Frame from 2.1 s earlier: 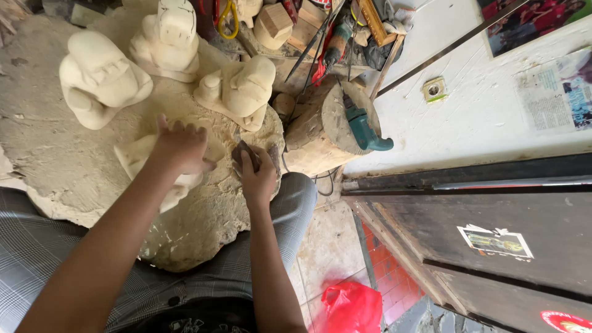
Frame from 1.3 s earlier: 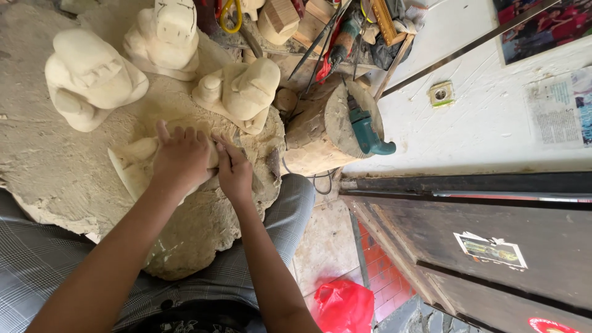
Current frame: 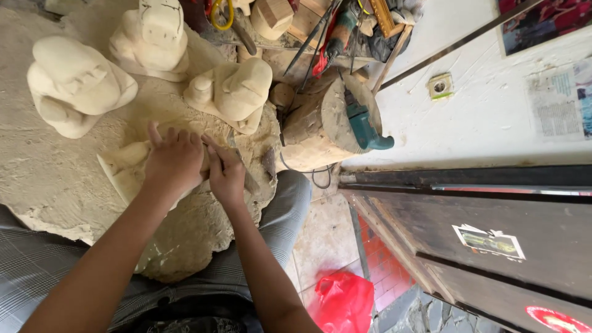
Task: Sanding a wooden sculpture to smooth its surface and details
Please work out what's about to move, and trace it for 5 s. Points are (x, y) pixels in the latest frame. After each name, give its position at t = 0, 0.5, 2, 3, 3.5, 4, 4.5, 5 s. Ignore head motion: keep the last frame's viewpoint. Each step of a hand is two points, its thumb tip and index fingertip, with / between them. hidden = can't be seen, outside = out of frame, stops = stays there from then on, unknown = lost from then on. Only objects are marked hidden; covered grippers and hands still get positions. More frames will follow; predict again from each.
dark folded sandpaper piece: (206, 146) (211, 158) (208, 145) (214, 161) (212, 154) (206, 144) (206, 146) (210, 157)
right hand: (215, 150)/(207, 136) (218, 162)/(210, 146) (213, 146)/(205, 135) (217, 171)/(214, 155) (217, 159)/(213, 147) (211, 148)/(205, 137) (210, 151)/(205, 139) (219, 162)/(212, 147)

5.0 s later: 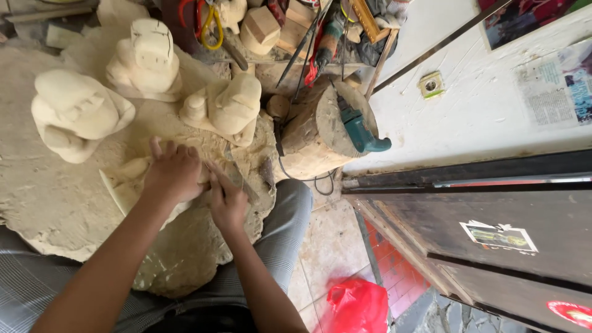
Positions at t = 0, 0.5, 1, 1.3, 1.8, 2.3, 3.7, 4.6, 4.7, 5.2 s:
pale carved wooden figurine: (149, 185) (150, 184) (148, 180) (149, 181) (147, 182) (151, 182) (195, 157) (199, 156) (200, 159) (204, 165)
dark folded sandpaper piece: (208, 169) (210, 170) (205, 159) (210, 168) (207, 162) (204, 155) (221, 133) (225, 147) (225, 142) (234, 145)
left hand: (200, 183)/(188, 162) (199, 182)/(190, 161) (196, 176)/(190, 160) (199, 181)/(190, 161) (197, 178)/(188, 160) (202, 185)/(192, 162) (194, 132)/(181, 111) (194, 154)/(195, 146) (197, 173)/(190, 151) (209, 129)/(211, 116)
right hand: (217, 174)/(209, 160) (214, 177)/(209, 163) (209, 164)/(203, 153) (213, 175)/(207, 162) (211, 166)/(206, 156) (206, 153)/(202, 149) (228, 138)/(220, 126) (228, 147)/(222, 136) (227, 140)/(220, 129) (240, 148)/(235, 138)

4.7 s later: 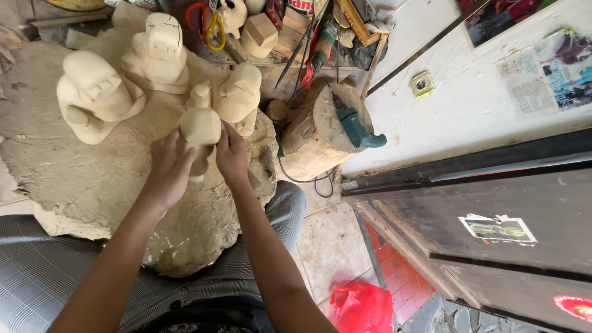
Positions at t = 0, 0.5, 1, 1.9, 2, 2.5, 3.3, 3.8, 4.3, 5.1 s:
dark folded sandpaper piece: (222, 129) (230, 128) (217, 126) (208, 123) (208, 120) (211, 120) (212, 121) (211, 121) (212, 121) hidden
left hand: (195, 149)/(189, 131) (206, 111)/(208, 100) (205, 117)/(209, 116) (200, 120)/(199, 116) stops
right hand: (223, 126)/(217, 116) (236, 129)/(231, 121) (215, 130)/(216, 109) (214, 134)/(208, 111) (213, 129)/(206, 106) (216, 131)/(210, 109) (217, 130)/(210, 110) (217, 130)/(210, 112) (216, 133)/(212, 113) (220, 114)/(206, 94)

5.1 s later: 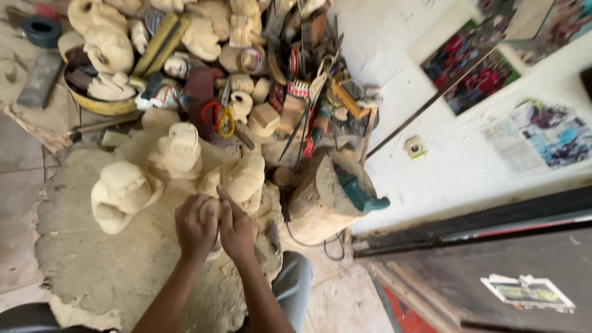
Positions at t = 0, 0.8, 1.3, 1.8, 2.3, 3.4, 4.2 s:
right hand: (230, 200)/(218, 184) (224, 196)/(217, 183) (223, 196)/(211, 181) (226, 205)/(217, 186) (230, 215)/(223, 196) (227, 196)/(215, 184) (229, 201)/(220, 183)

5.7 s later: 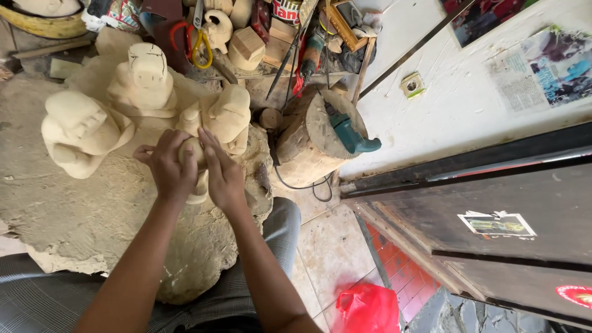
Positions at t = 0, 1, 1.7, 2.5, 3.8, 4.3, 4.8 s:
pale carved wooden figurine: (192, 161) (192, 173) (188, 176) (192, 179) (192, 171) stops
dark folded sandpaper piece: (203, 140) (239, 189) (241, 179) (210, 163) (197, 139) (208, 153) (205, 152)
left hand: (192, 145)/(192, 142) (214, 162)/(209, 146) (194, 135)/(210, 143) (190, 146)/(197, 148) (192, 152)/(195, 152) stops
right hand: (207, 148)/(196, 128) (250, 177)/(237, 170) (246, 176)/(240, 171) (208, 174)/(207, 163) (195, 145)/(194, 135) (212, 159)/(206, 152) (207, 160)/(202, 146)

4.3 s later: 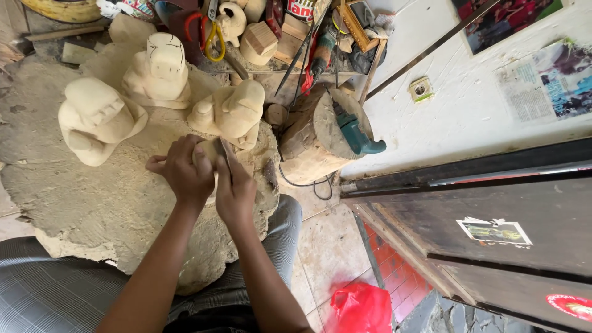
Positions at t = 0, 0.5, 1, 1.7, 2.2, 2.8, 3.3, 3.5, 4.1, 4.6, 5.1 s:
dark folded sandpaper piece: (222, 150) (221, 149) (227, 141) (231, 156) (226, 147) (225, 147) (232, 159) (221, 134) (225, 155) (226, 155) (223, 142)
right hand: (226, 156)/(220, 149) (223, 157)/(218, 143) (229, 144)/(219, 135) (228, 155)/(224, 143) (227, 149)/(221, 136) (227, 147)/(220, 132) (233, 160)/(227, 145) (231, 169)/(225, 154) (224, 157)/(213, 157) (228, 160)/(211, 165) (226, 144)/(217, 136)

